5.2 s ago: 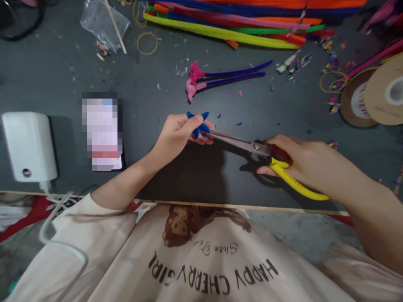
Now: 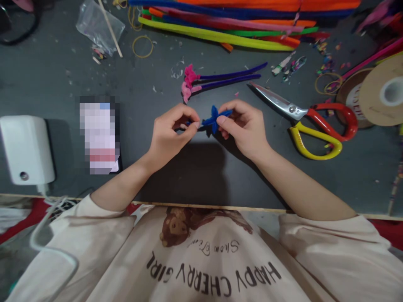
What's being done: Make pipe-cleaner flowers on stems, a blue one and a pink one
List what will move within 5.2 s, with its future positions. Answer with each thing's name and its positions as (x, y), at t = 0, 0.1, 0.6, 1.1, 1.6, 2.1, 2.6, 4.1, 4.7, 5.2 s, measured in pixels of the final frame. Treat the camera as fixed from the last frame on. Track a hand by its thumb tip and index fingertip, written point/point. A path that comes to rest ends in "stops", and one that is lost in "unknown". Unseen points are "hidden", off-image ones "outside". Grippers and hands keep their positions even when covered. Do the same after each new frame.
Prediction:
blue pipe-cleaner flower: (213, 121) (212, 121) (207, 125) (208, 130) (209, 122) (209, 125) (210, 126) (211, 121) (214, 119) (211, 127)
left hand: (194, 123)/(196, 123) (195, 123)/(198, 116) (201, 128)/(201, 125) (204, 127)/(203, 121) (201, 125)/(197, 124) (201, 125)/(199, 135) (200, 126)/(197, 136) (201, 131)/(198, 141) (209, 131)/(203, 141) (203, 127)/(197, 139)
right hand: (212, 119)/(216, 118) (212, 120)/(214, 120) (206, 129)/(208, 126) (210, 126)/(206, 125) (210, 123)/(210, 116) (206, 129)/(205, 122) (206, 130)/(209, 129) (211, 127)/(206, 116) (210, 122)/(214, 126) (206, 132)/(211, 136)

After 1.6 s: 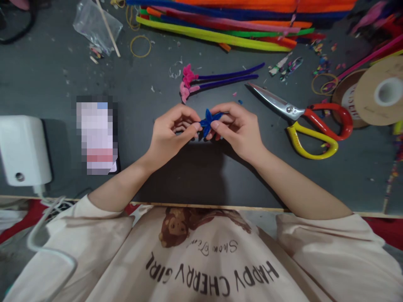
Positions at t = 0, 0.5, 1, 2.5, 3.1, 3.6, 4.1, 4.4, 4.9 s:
left hand: (200, 125)/(196, 124) (199, 125)/(197, 135) (199, 126)/(196, 136) (199, 131)/(196, 141) (207, 131)/(201, 141) (201, 127)/(196, 139) (203, 129)/(199, 138) (199, 130)/(195, 140) (198, 140)/(196, 148)
right hand: (208, 123)/(208, 116) (204, 129)/(204, 122) (204, 130)/(207, 129) (209, 127)/(205, 116) (208, 122)/(213, 126) (204, 132)/(209, 136) (203, 131)/(213, 136) (206, 128)/(215, 134) (209, 133)/(214, 136)

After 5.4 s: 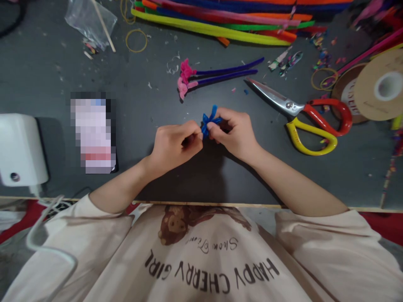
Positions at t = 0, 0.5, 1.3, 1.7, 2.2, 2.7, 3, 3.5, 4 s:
left hand: (196, 135)/(194, 143) (197, 125)/(190, 136) (194, 130)/(184, 145) (198, 137)/(190, 149) (203, 135)/(194, 143) (193, 128)/(183, 141) (194, 127)/(183, 143) (201, 136)/(190, 150) (204, 129)/(193, 143)
right hand: (207, 127)/(211, 130) (206, 129)/(208, 131) (208, 131)/(212, 135) (207, 133)/(212, 138) (207, 126)/(205, 126) (206, 131)/(208, 133) (207, 131)/(211, 134) (204, 135)/(212, 136) (208, 126)/(202, 126)

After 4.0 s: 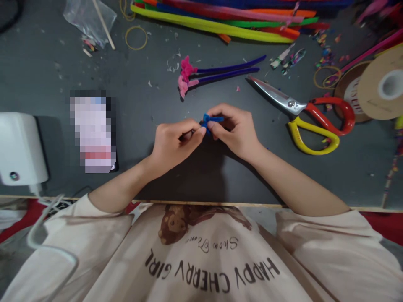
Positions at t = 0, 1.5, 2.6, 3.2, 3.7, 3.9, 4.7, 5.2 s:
blue pipe-cleaner flower: (208, 121) (208, 129) (212, 128) (208, 123) (207, 122) (207, 122) (206, 127) (205, 121)
left hand: (205, 128)/(193, 142) (202, 138)/(194, 148) (211, 135)/(197, 135) (206, 129)/(210, 118) (209, 126)/(206, 121) (210, 129)/(204, 123) (212, 125)/(202, 125) (209, 131)/(200, 124)
right hand: (208, 125)/(203, 125) (205, 134)/(207, 137) (205, 130)/(209, 132) (205, 126)/(206, 116) (202, 137)/(201, 114) (203, 133)/(203, 118) (205, 129)/(206, 129) (211, 119)/(213, 119)

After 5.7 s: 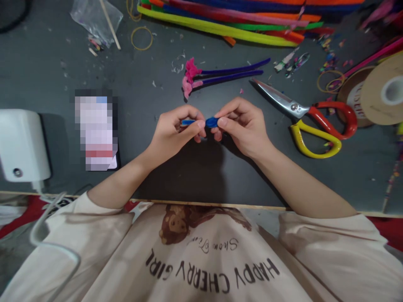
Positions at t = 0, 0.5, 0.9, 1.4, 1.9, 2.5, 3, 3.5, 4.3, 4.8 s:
blue pipe-cleaner flower: (210, 122) (210, 122) (211, 119) (213, 118) (213, 119) (213, 115) (208, 123) (209, 123) (216, 128) (212, 116)
left hand: (212, 122)/(202, 127) (208, 121)/(203, 129) (194, 110)/(197, 130) (196, 114)/(196, 137) (198, 119)/(195, 136) (199, 117)/(198, 117) (207, 128)/(199, 135) (207, 127)/(201, 136) (211, 129)/(208, 140) (209, 121)/(207, 133)
right hand: (217, 121)/(216, 119) (218, 118)/(215, 116) (218, 116)/(216, 113) (221, 113)/(219, 112) (219, 113)/(218, 113) (217, 122)/(218, 111) (211, 128)/(207, 122) (214, 122)/(207, 123) (216, 116)/(207, 125) (219, 123)/(204, 111)

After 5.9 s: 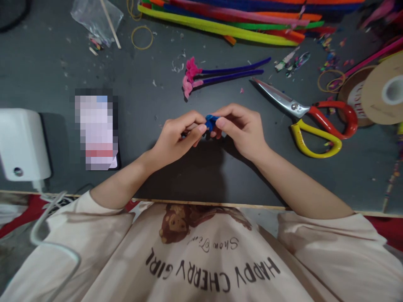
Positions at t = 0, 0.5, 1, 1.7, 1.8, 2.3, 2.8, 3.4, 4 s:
right hand: (215, 120)/(207, 122) (219, 117)/(211, 119) (213, 125)/(207, 120) (210, 124)/(208, 118) (210, 124)/(208, 119) (211, 124)/(209, 119) (212, 123)/(211, 122) (214, 124)/(208, 113) (207, 130)/(203, 122)

